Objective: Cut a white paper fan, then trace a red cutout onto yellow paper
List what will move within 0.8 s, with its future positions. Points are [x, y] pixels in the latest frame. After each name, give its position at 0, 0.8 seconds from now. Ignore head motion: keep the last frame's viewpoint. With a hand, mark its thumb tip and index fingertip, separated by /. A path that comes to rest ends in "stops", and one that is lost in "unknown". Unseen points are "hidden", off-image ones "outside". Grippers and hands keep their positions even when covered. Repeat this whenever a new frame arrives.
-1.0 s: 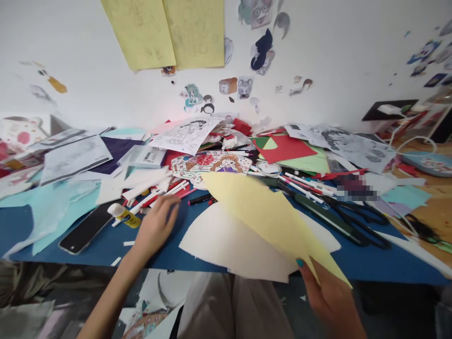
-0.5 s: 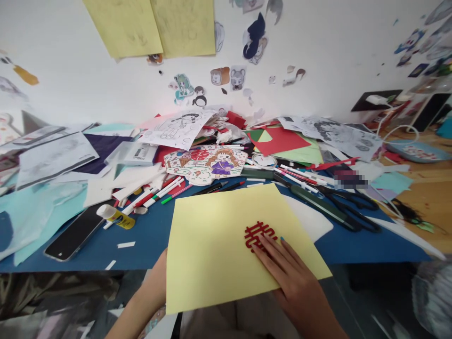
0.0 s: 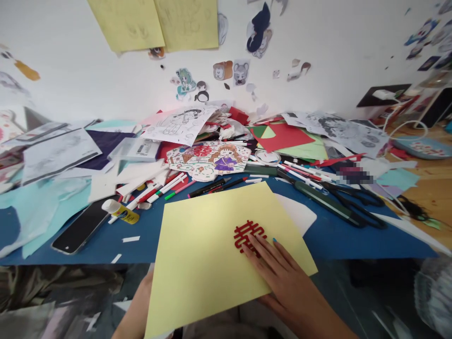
yellow paper sheet: [222, 254] [235, 253]
plain white paper fan: [298, 215] [302, 224]
left hand: [175, 279]/[178, 277] [189, 219]/[198, 209]
right hand: [257, 279]/[243, 245] [250, 300]/[246, 254]

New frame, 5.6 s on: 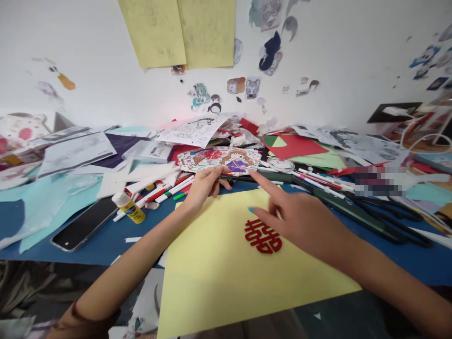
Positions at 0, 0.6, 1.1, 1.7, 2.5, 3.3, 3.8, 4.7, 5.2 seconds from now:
red double-happiness cutout: [263, 235] [266, 219] [260, 211] [254, 217] [253, 220] stops
black and red marker pen: hidden [273, 179] [278, 177] [287, 180] [272, 175] [265, 174] [269, 178] [265, 173] [262, 175]
left hand: [226, 166]/[231, 174] [274, 253]/[286, 246] [268, 235]/[266, 228] [275, 245]/[268, 219] [273, 243]/[264, 219] [272, 247]/[264, 220] [270, 243]/[263, 218] [266, 240]/[264, 219] [264, 237]/[264, 219]
right hand: [247, 199]/[245, 180] [254, 166]/[256, 177] [262, 164]/[249, 166] [248, 178]/[247, 180] [236, 193]/[249, 198] [231, 194]/[252, 198] [235, 199]/[244, 204] [233, 195]/[253, 202] [231, 197]/[248, 202]

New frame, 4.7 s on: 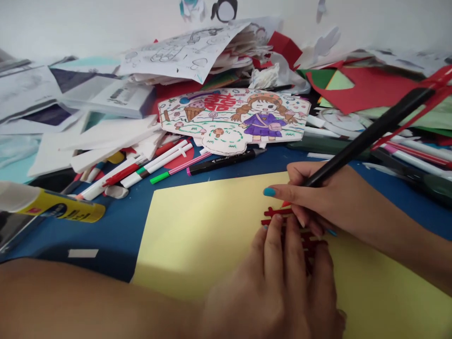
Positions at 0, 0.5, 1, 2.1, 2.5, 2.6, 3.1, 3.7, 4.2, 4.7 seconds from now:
black and red marker pen: [360, 143] [348, 148] [344, 150] [342, 152] [341, 153] [342, 154] [355, 162] [369, 159] [388, 165] [379, 160]
left hand: [335, 302]/[321, 239] [327, 290]/[319, 239] [325, 293]/[321, 239] [322, 295]/[318, 241] [319, 286]/[317, 236] [318, 284]/[316, 236] [322, 286]/[318, 236] [325, 295]/[324, 237] stops
right hand: [259, 190]/[299, 202] [255, 192]/[288, 201] [261, 203]/[286, 204] [262, 209]/[274, 207] [261, 208]/[273, 208] [262, 207]/[273, 208] [261, 210]/[280, 209] [264, 210]/[280, 210] [264, 198]/[287, 208] [267, 194]/[296, 202]

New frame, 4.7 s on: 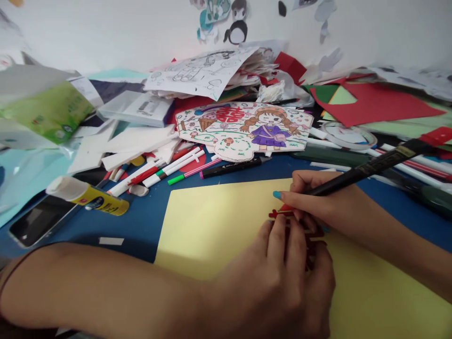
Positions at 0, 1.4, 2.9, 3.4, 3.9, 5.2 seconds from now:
black and red marker pen: [367, 170] [363, 172] hidden hidden [366, 155] [323, 174]
left hand: [321, 287]/[321, 239] [320, 284]/[320, 235] [334, 305]/[324, 249] [321, 297]/[322, 248] [311, 270]/[318, 238] [300, 264]/[316, 238]

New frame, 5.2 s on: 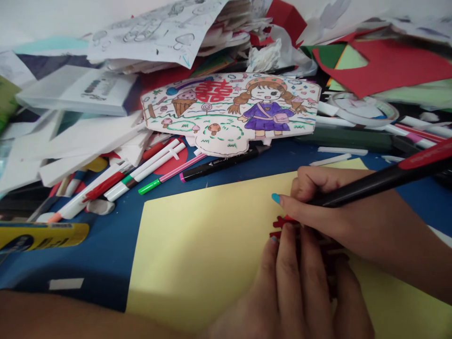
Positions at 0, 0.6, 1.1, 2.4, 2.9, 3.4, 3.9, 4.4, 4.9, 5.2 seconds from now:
fan-shaped board with colored girl drawing: [230, 110] [230, 110] [230, 110] [230, 110] [230, 110] [235, 67] [238, 48] [239, 61] [243, 101] [243, 101]
black and red marker pen: [378, 183] [384, 188] [392, 193] [282, 162] stops
white tape roll: [364, 108] [364, 108] [364, 108] [364, 108] [364, 108] hidden hidden hidden [391, 72] [420, 63]
left hand: [317, 287]/[336, 252] [325, 290]/[331, 250] [324, 291]/[335, 256] [336, 317]/[347, 261] [352, 332]/[343, 260] outside/[342, 261] outside/[345, 264] outside/[347, 264] outside/[350, 268] outside/[350, 269]
right hand: [281, 199]/[310, 212] [282, 198]/[316, 213] [289, 199]/[326, 213] [318, 162]/[314, 153] [306, 151]/[283, 144] [314, 96]/[284, 66] [350, 74]/outside [348, 94]/[318, 28] [378, 76]/[359, 65] [418, 65]/[414, 57]

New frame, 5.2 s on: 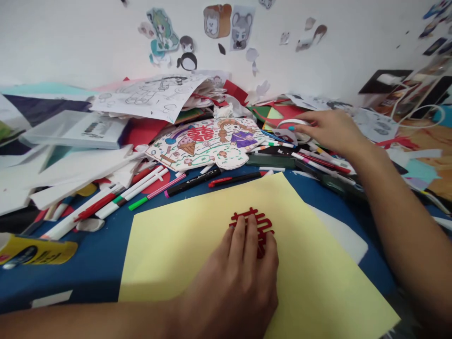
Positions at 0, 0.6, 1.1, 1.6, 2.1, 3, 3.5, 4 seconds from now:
fan-shaped board with colored girl drawing: [205, 143] [205, 143] [205, 143] [205, 143] [205, 143] [213, 106] [226, 87] [222, 80]
white tape roll: [293, 125] [287, 145] [287, 145] [287, 145] hidden hidden hidden hidden
left hand: [273, 274]/[272, 235] [271, 272]/[274, 237] [267, 270]/[274, 235] [272, 273]/[275, 237] [274, 273]/[269, 232] [269, 265]/[265, 227] [272, 266]/[266, 228] [274, 268]/[268, 228]
right hand: [293, 126]/[294, 121] [325, 160]/[320, 168] [330, 165]/[335, 169] [309, 138]/[304, 142] [206, 186]/[190, 175] [201, 127]/[204, 132] [225, 100]/[225, 99] [235, 120]/[229, 93]

